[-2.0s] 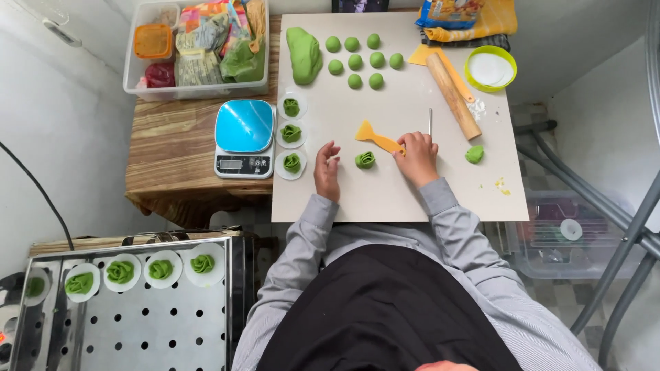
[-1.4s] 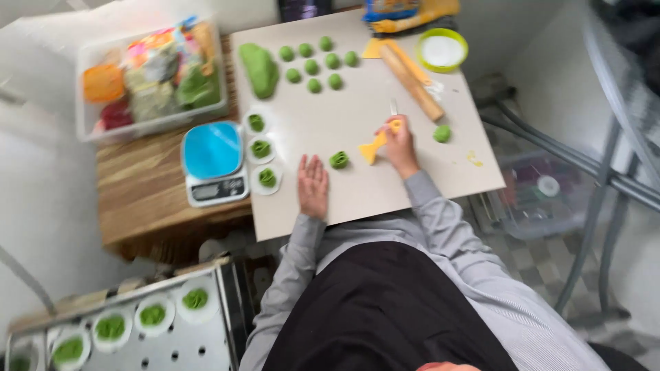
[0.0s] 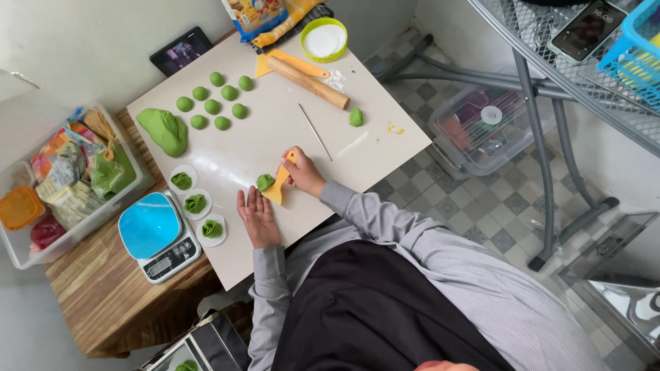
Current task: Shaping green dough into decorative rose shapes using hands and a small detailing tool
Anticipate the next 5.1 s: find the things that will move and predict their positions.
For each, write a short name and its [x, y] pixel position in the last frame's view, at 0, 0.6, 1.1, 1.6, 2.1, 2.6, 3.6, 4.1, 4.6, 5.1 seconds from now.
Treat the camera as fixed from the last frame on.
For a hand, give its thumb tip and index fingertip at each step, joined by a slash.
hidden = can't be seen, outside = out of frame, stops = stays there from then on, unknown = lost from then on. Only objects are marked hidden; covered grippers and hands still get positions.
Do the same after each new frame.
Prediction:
green dough rose: [265, 182] [250, 183] [255, 179] [241, 184] [244, 190] [247, 186] [247, 182] [245, 183] [243, 189] [248, 196]
small yellow scraper: [282, 177] [286, 160] [284, 161] [284, 159] [275, 152] [268, 155] stops
round white paper liner: [325, 40] [325, 40] [325, 40] [325, 40] [325, 40] [325, 40] [315, 31] [324, 32] [311, 21] [266, 176]
left hand: [243, 208]/[238, 192] [243, 203]/[234, 195] [265, 184]/[249, 175] [235, 191]/[226, 178] [232, 193]/[242, 179] [236, 193]/[240, 177] [238, 191]/[242, 172] [236, 192]/[240, 173] [249, 197]/[239, 177] [261, 200]/[241, 184]
right hand: [283, 158]/[282, 157] [295, 143]/[296, 139] [294, 146]/[294, 142] [294, 145]/[295, 140] [280, 158]/[284, 148] [289, 133]/[287, 126] [318, 29]/[320, 12] [321, 22]/[330, 11] [313, 19]/[315, 10] [263, 177]/[255, 159]

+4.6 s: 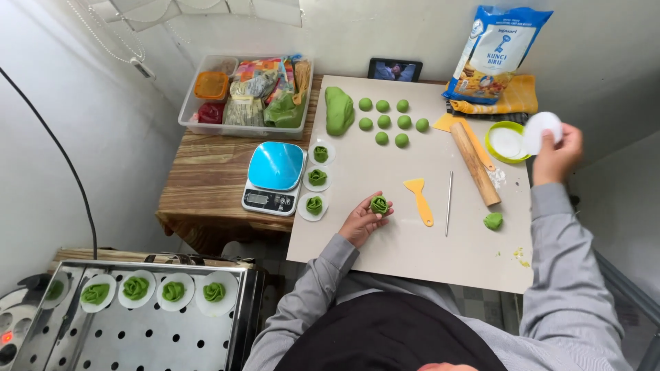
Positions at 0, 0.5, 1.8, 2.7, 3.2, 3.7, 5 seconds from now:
green dough rose: [378, 205] [374, 212] [392, 215] [389, 215] [388, 215] [389, 216] [309, 238]
round white paper liner: [542, 132] [398, 210] [391, 225] [389, 214] [389, 213] [387, 213] [310, 240]
left hand: [381, 215]/[381, 193] [382, 224]/[377, 199] [394, 225]/[392, 206] [392, 224]/[385, 210] [393, 222]/[381, 204] [384, 227]/[381, 218] [311, 260]/[305, 250]
right hand: [548, 132]/[558, 128] [399, 209]/[406, 192] [396, 222]/[399, 211] [398, 225]/[401, 206] [396, 226]/[402, 209] [392, 227]/[399, 207] [393, 226]/[396, 215]

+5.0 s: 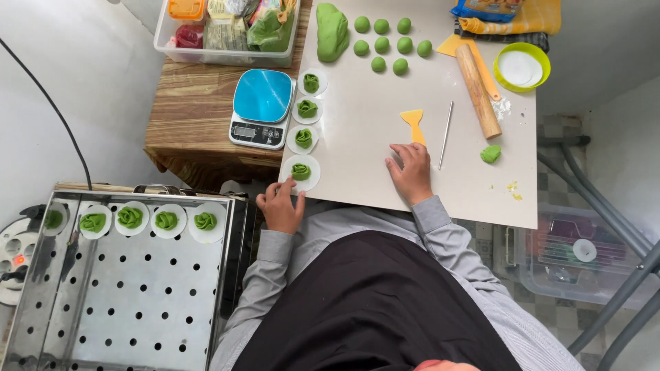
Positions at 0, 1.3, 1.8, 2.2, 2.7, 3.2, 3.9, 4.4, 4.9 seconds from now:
left hand: [301, 193]/[295, 183] [311, 193]/[294, 184] [308, 197]/[292, 184] [303, 189]/[289, 174] [312, 189]/[296, 173] [358, 142]/[343, 124] stops
right hand: [387, 159]/[391, 147] [414, 166]/[425, 148] [414, 166]/[426, 147] [416, 166]/[427, 149] [417, 165]/[428, 149] [412, 149]/[417, 133] [392, 66]/[404, 48] [394, 58]/[401, 51] [394, 61]/[403, 48]

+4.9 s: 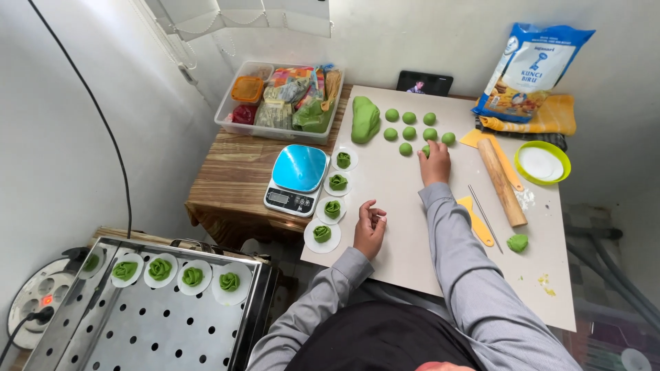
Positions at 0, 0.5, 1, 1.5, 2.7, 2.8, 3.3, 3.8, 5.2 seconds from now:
small yellow scraper: [476, 222] [476, 222] [476, 222] [461, 205] [423, 159] [424, 157] [418, 204] [421, 220] [437, 234]
green dough ball: [426, 150] [430, 148] [405, 185] [381, 214] [382, 218] [382, 219] [377, 215] [370, 210] [384, 221]
left hand: [381, 219]/[374, 201] [380, 219]/[373, 203] [380, 218]/[373, 202] [400, 235]/[395, 210] [387, 223]/[381, 210] [388, 224]/[381, 210] [373, 213]/[371, 203] [374, 217]/[368, 202] [386, 224]/[388, 219]
right hand: [420, 152]/[429, 141] [427, 147]/[432, 140] [397, 189]/[405, 176] [442, 221]/[453, 206] [429, 163]/[435, 168] [433, 163]/[437, 167] [422, 220]/[425, 207] [423, 223]/[425, 217] [387, 223]/[387, 212]

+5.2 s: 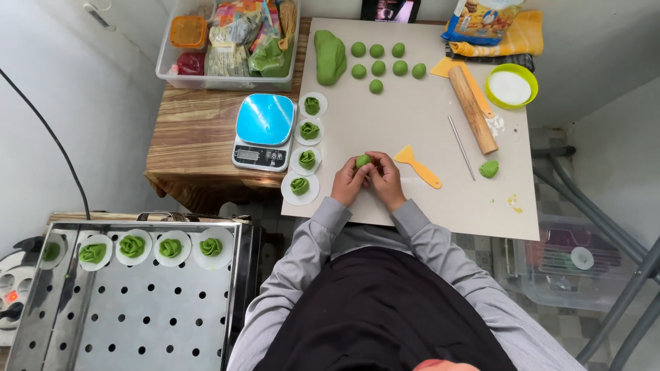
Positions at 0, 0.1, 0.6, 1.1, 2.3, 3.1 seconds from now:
right hand: [367, 163]/[366, 152] [370, 161]/[367, 153] [370, 162]/[362, 159] [367, 167]/[373, 163] [362, 165]/[363, 171] [373, 161]/[366, 165]

